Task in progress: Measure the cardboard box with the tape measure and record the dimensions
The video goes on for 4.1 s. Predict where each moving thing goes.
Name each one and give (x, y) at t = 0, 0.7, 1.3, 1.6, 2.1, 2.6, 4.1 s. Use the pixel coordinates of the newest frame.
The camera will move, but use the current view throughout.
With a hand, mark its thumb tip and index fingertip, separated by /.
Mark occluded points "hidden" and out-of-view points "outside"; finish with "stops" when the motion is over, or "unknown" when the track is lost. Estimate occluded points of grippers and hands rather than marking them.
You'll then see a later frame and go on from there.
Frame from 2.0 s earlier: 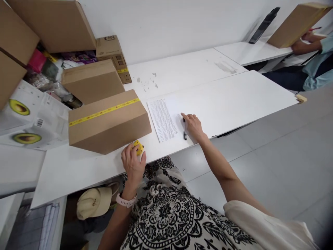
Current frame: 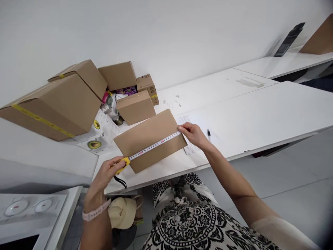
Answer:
cardboard box with yellow tape stripe: (151, 141) (157, 143) (156, 143) (156, 147) stops
yellow tape measure: (123, 165) (123, 157) (125, 159) (120, 163) (120, 163) (119, 168) hidden
left hand: (127, 160)/(128, 160) (128, 148)/(127, 159) (130, 149)/(131, 159) (127, 152)/(127, 164) (125, 155)/(126, 164) (124, 160)/(126, 165) unknown
right hand: (178, 127)/(179, 132) (170, 119)/(172, 121) (166, 114)/(160, 116) (168, 120)/(164, 122) (165, 122)/(165, 124) (164, 123)/(165, 125) (165, 125)/(173, 127)

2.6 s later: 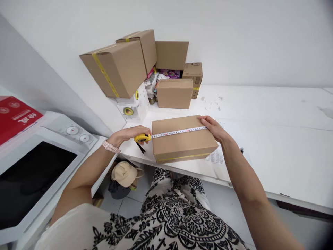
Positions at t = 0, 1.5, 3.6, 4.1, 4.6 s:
cardboard box with yellow tape stripe: (183, 139) (183, 139) (183, 139) (182, 138) (179, 127)
yellow tape measure: (142, 138) hidden (196, 190) (153, 180) (145, 155)
right hand: (201, 118)/(199, 120) (200, 121)/(206, 126) (195, 98)/(192, 104) (213, 150)/(208, 145) (204, 121)/(208, 115)

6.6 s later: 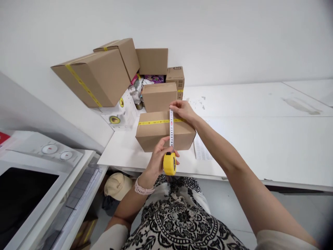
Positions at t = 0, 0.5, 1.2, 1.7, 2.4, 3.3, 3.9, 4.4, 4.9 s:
yellow tape measure: (170, 164) (174, 188) (172, 159) (172, 157) stops
black and clear pen: (228, 154) (228, 154) (228, 154) (230, 155) (249, 158) (242, 147) (238, 147) stops
white paper sheet with handwriting: (208, 142) (208, 142) (208, 142) (208, 142) (220, 141) (211, 139) stops
left hand: (175, 146)/(172, 137) (176, 173)/(186, 181) (178, 161)/(175, 153) (189, 167)/(192, 159) (212, 167)/(214, 155) (219, 174)/(217, 157) stops
right hand: (169, 108)/(169, 109) (215, 140)/(216, 139) (200, 153)/(197, 154) (230, 153)/(230, 147) (237, 155)/(235, 153) (218, 148)/(222, 152) stops

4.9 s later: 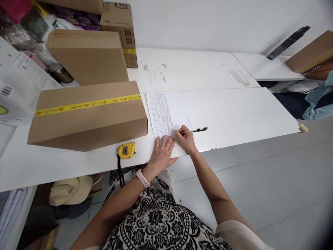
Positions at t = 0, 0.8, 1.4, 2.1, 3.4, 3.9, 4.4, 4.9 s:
black and clear pen: (193, 131) (193, 131) (194, 131) (193, 130) (194, 130) (194, 130) (199, 136) (179, 135)
left hand: (177, 156)/(175, 139) (177, 156)/(175, 139) (177, 156)/(175, 139) (177, 156)/(175, 139) (177, 155)/(175, 139) (177, 156)/(175, 138) (177, 156)/(175, 139) (151, 160)/(152, 148)
right hand: (176, 131)/(181, 135) (176, 131)/(181, 135) (177, 130)/(181, 134) (177, 131)/(182, 135) (178, 131)/(183, 134) (178, 131)/(182, 134) (183, 126)/(183, 128) (182, 124)/(175, 119)

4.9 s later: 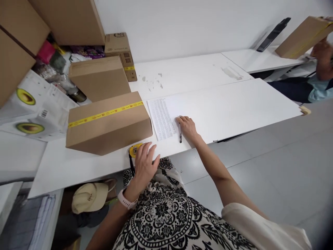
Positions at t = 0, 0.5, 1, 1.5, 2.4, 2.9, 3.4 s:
cardboard box with yellow tape stripe: (108, 124) (108, 124) (108, 124) (108, 124) (108, 124) (116, 142) (114, 149)
yellow tape measure: (135, 150) (137, 149) (136, 166) (113, 178) (89, 170) (80, 159) hidden
left hand: (158, 155)/(158, 145) (142, 153)/(137, 144) (140, 171)/(133, 154) (116, 183)/(119, 166) (89, 168)/(89, 151) (72, 160)/(90, 152) unknown
right hand: (183, 122)/(176, 119) (156, 150)/(151, 145) (141, 163)/(142, 158) (151, 160)/(155, 159) (153, 132)/(152, 124) (141, 126)/(139, 122) (151, 99)/(150, 97)

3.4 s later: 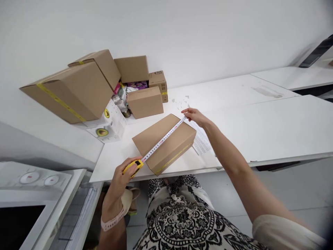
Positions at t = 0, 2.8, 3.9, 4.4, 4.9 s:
yellow tape measure: hidden (192, 198) (184, 195) (183, 194) (158, 195)
right hand: (184, 115)/(183, 113) (149, 126)/(153, 124) (150, 127)/(156, 127) (151, 127)/(156, 127) (172, 106)/(168, 108)

